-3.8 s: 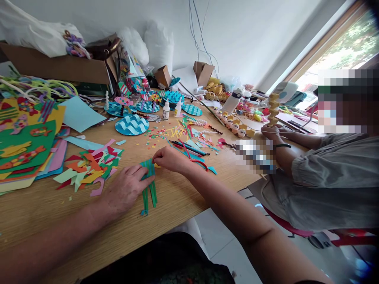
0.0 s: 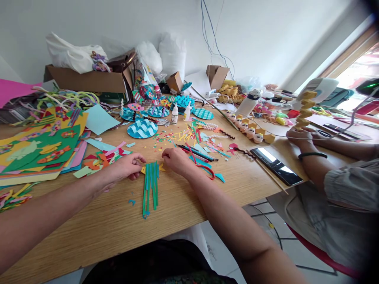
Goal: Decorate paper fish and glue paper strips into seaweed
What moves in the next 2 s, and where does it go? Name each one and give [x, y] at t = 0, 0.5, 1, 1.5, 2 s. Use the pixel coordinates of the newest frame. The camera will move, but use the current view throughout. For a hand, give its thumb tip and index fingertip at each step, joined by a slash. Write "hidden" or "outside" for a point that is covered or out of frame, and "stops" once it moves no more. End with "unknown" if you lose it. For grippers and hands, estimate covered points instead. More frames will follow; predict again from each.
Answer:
yellow paper fish with green and blue strips: [152, 170] [153, 168] [155, 164] [147, 157] [147, 158]
left hand: [146, 169]/[146, 164] [147, 167]/[148, 163] [152, 162]/[153, 157] [139, 156]/[140, 147] [138, 158]/[139, 151]
right hand: [166, 156]/[162, 158] [167, 157]/[162, 158] [167, 156]/[162, 158] [157, 147]/[154, 153] [152, 158]/[157, 156]

